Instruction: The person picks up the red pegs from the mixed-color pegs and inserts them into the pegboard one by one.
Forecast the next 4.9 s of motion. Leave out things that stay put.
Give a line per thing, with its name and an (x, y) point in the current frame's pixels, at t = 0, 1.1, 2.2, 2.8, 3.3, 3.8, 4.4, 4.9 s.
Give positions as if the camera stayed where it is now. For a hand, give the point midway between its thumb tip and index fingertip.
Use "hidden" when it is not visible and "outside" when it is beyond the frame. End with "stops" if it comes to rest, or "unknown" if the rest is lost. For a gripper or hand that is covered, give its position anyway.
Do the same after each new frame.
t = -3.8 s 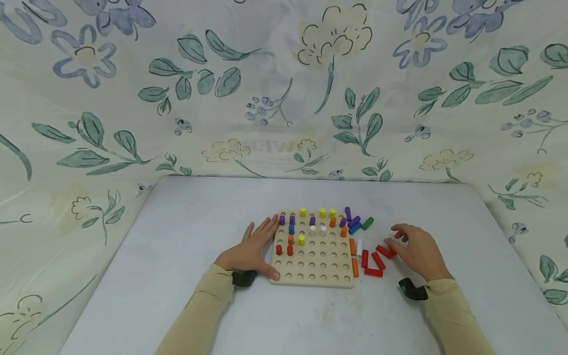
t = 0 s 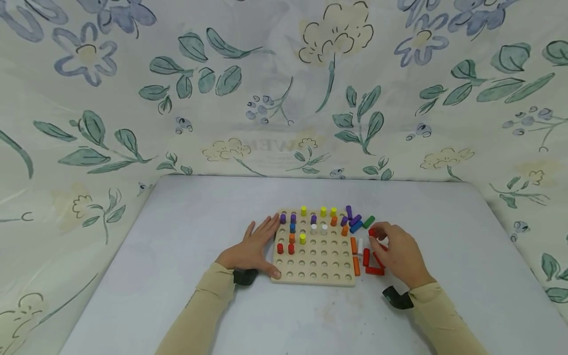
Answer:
red wooden peg: (374, 233) (348, 234) (326, 238) (316, 241) (310, 244) (306, 246) stops
right hand: (355, 234) (331, 235) (309, 240) (299, 243) (293, 246) (289, 247) stops

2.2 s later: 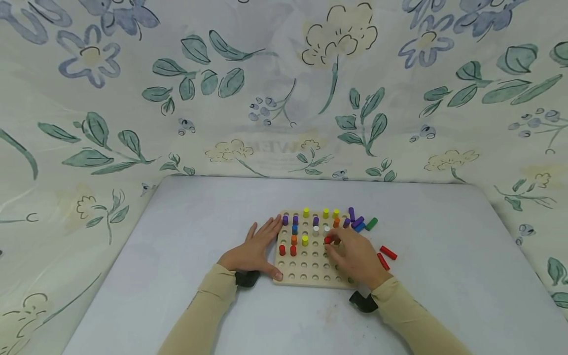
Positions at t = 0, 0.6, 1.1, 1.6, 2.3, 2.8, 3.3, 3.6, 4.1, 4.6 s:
red wooden peg: (328, 240) (318, 243) (312, 246) (308, 248) (306, 249) stops
right hand: (311, 242) (301, 245) (295, 247) (292, 249) (290, 250) (289, 250) (289, 251) (289, 251) (289, 251) (297, 247)

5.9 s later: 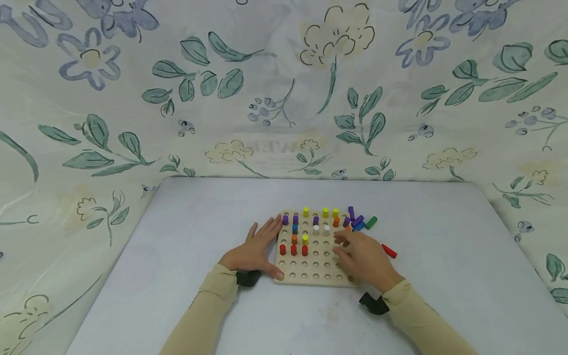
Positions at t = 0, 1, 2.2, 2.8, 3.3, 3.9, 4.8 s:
right hand: (318, 244) (340, 243) (366, 239) (368, 240) (368, 244) (367, 249) (367, 251)

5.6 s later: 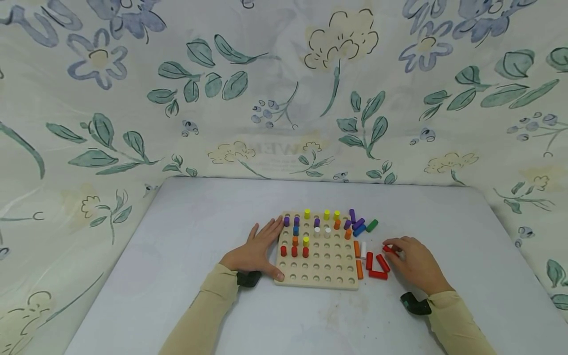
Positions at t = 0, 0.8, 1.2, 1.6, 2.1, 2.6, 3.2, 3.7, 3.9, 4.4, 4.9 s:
red wooden peg: (390, 249) (388, 247) (386, 246) (384, 245) (379, 247) (372, 246) (365, 247) (359, 246) (357, 246) (351, 244) (345, 243)
right hand: (368, 250) (368, 248) (367, 247) (364, 247) (360, 248) (353, 248) (347, 248) (341, 247) (339, 247) (333, 244) (327, 245)

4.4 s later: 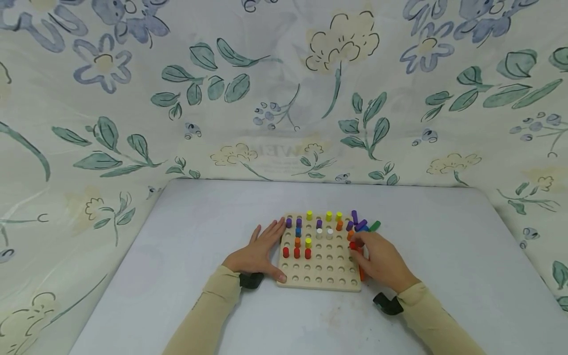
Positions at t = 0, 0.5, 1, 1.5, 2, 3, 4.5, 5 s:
red wooden peg: (353, 246) (348, 244) (341, 245) (335, 248) (329, 251) (322, 251) stops
right hand: (335, 246) (329, 246) (324, 247) (317, 250) (311, 252) (304, 253) stops

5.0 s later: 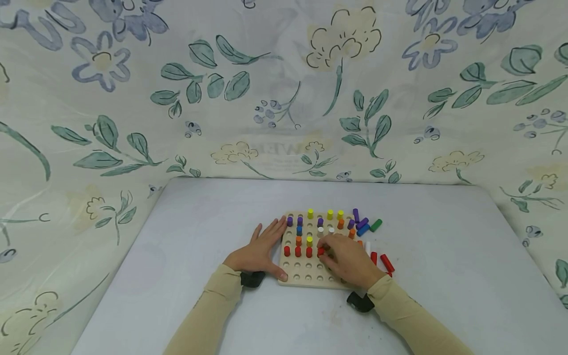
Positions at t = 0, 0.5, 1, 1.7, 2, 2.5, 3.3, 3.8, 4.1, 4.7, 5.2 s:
right hand: (303, 253) (303, 252) (307, 251) (321, 247) (328, 248) (336, 245) (354, 246) (363, 250) (365, 251) (366, 254) (366, 257)

